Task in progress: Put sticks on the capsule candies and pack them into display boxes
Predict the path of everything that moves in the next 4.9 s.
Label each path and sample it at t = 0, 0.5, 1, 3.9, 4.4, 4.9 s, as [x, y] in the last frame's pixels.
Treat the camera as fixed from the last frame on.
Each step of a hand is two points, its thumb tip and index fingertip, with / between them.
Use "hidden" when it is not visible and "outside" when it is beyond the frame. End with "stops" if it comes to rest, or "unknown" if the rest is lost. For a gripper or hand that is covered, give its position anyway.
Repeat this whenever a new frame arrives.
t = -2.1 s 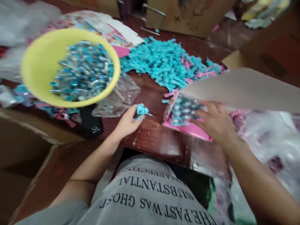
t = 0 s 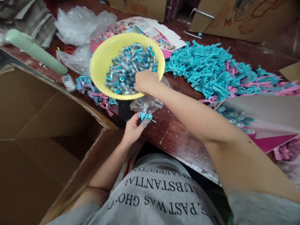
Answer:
blue plastic stick: [147, 117] [168, 130] [191, 141] hidden hidden hidden
blue-capped candy capsule: [145, 108] [172, 121] [200, 137] hidden hidden hidden
blue-capped candy capsule: hidden [180, 132] [205, 147] hidden hidden hidden
blue plastic stick: hidden hidden hidden hidden [155, 110] [153, 122]
left hand: [151, 119]/[148, 118] [175, 134]/[169, 131] [195, 146]/[195, 143] unknown
right hand: [128, 83]/[132, 81] [178, 137]/[176, 133] [210, 161]/[208, 135] [134, 85]/[134, 83] [125, 88]/[125, 87] [157, 118]/[151, 114]

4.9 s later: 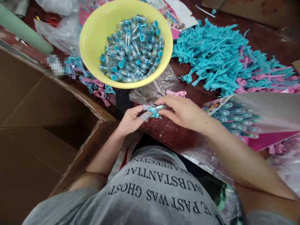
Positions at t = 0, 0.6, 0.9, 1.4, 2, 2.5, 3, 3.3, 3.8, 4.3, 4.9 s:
blue plastic stick: [155, 114] [153, 115] [145, 113] [145, 113] [161, 120] [179, 130] [218, 147] [264, 155] [241, 141] hidden hidden
blue-capped candy capsule: [158, 108] [157, 114] [152, 109] [143, 103] [165, 111] [188, 126] [229, 149] [282, 164] hidden hidden hidden
blue-capped candy capsule: hidden hidden hidden hidden [176, 121] [191, 134] [230, 154] [281, 167] hidden hidden hidden
pink plastic stick: [179, 94] [179, 94] [179, 94] [179, 94] [179, 94] [179, 94] [179, 94] [179, 94] [179, 94] [185, 97] [147, 111]
left hand: [150, 113]/[151, 113] [148, 117]/[155, 113] [141, 116]/[146, 110] [149, 117]/[146, 113] [165, 123]/[162, 121] [180, 133]/[180, 131] [213, 149]/[218, 144] [220, 139]/[219, 111] [215, 137]/[215, 103] [179, 99]/[183, 91] [147, 111]/[149, 110]
right hand: [160, 110]/[153, 105] [154, 112]/[160, 116] [147, 112]/[156, 113] [131, 80]/[136, 79] [179, 126]/[170, 120] [196, 130]/[188, 136] [238, 162]/[227, 148] [263, 160]/[255, 150] [242, 143]/[239, 135] [250, 145]/[263, 128] [146, 61]/[143, 59]

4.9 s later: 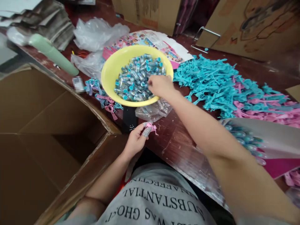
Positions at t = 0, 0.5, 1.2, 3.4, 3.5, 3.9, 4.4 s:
pink plastic stick: [151, 127] [154, 128] [147, 136] [292, 212] [287, 199] [284, 214] [281, 212]
blue-capped candy capsule: [150, 83] [155, 124] [144, 129] hidden hidden hidden hidden
left hand: [151, 127]/[152, 126] [151, 129]/[156, 130] [145, 132]/[144, 139] [290, 210]/[294, 209] [285, 199]/[286, 193] [275, 210]/[293, 215] [293, 219]/[285, 214]
right hand: [152, 85]/[149, 83] [160, 127]/[153, 125] [145, 128]/[144, 130] unknown

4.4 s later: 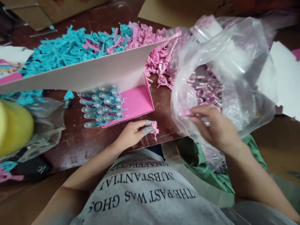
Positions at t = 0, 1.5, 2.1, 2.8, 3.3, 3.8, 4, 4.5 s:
pink plastic stick: [154, 128] [149, 124] [143, 137] [127, 121] [121, 113] [131, 82] [123, 87] [123, 88]
pink-capped candy capsule: [189, 113] [154, 115] [150, 133] [134, 113] [129, 102] [135, 77] [123, 83] [122, 85]
pink-capped candy capsule: hidden [193, 118] [152, 137] [136, 117] [133, 109] hidden hidden hidden
left hand: [155, 128]/[157, 125] [156, 129]/[155, 121] [140, 135]/[141, 135] [128, 123]/[122, 130] [124, 114]/[119, 116] [112, 99]/[117, 91] [112, 100]/[118, 97] [115, 104]/[120, 100]
right hand: [188, 116]/[184, 109] [190, 122]/[187, 114] [151, 138]/[149, 139] [134, 120]/[141, 120] [123, 107]/[129, 102] [128, 88]/[128, 83] [126, 90]/[125, 87] [124, 89]/[125, 87]

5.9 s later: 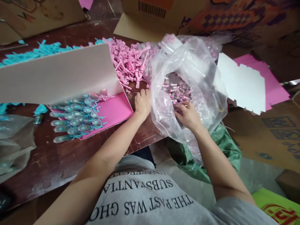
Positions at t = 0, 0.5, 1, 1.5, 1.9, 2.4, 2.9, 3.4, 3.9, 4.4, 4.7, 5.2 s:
pink plastic stick: hidden [141, 120] [145, 131] [145, 134] [138, 129] [135, 127] [130, 128] [110, 116] [106, 95] [107, 93] stops
pink-capped candy capsule: hidden [182, 110] [150, 128] [150, 134] [145, 121] [139, 117] [140, 120] [130, 109] [110, 91] [110, 87] [112, 87] [109, 86]
pink-capped candy capsule: hidden hidden hidden hidden [178, 106] [146, 125] [141, 127] [131, 112] hidden hidden hidden hidden
left hand: [146, 94]/[148, 92] [140, 121]/[146, 113] [140, 133]/[146, 137] [135, 135]/[143, 133] [141, 134]/[144, 132] [144, 131]/[142, 129] [136, 130]/[136, 127] [113, 118]/[114, 113] [97, 106]/[102, 101] [96, 106]/[103, 99] [98, 106]/[101, 99] [94, 107]/[100, 102]
right hand: [174, 111]/[174, 107] [176, 111]/[176, 102] [154, 132]/[146, 128] [154, 126]/[155, 138] [176, 112]/[177, 109] [150, 129]/[146, 123] [143, 123]/[147, 128] [125, 113]/[115, 109] [112, 91]/[120, 93] [111, 89]/[121, 87] [114, 85]/[121, 86] [115, 87]/[120, 90]

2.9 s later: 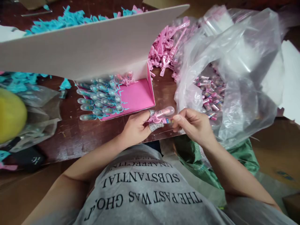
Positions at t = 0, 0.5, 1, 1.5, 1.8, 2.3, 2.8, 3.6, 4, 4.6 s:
pink plastic stick: [156, 119] [151, 103] [138, 78] [137, 77] [138, 76] [137, 74] [137, 75] [141, 79] stops
pink-capped candy capsule: [166, 112] [166, 98] [137, 74] [137, 69] [140, 69] [136, 68] hidden hidden hidden hidden
pink-capped candy capsule: [168, 121] [166, 103] hidden hidden hidden hidden hidden hidden hidden hidden
pink plastic stick: hidden hidden hidden hidden hidden hidden hidden [169, 69] [175, 95] [173, 118]
left hand: [161, 122]/[160, 119] [142, 106]/[142, 100] [121, 89]/[126, 84] [121, 89]/[127, 82] [122, 89]/[125, 82] [118, 90]/[124, 85] [118, 91]/[127, 79] [170, 79]/[172, 74] [171, 102]/[175, 98] [174, 120]/[173, 120]
right hand: [173, 116]/[173, 122] [157, 102]/[148, 96] [139, 74]/[148, 78] [138, 71]/[150, 71] [142, 68]/[151, 70] [142, 70]/[147, 75] [140, 73]/[136, 75] [203, 104]/[201, 100] [204, 104]/[202, 102] [185, 121]/[179, 115]

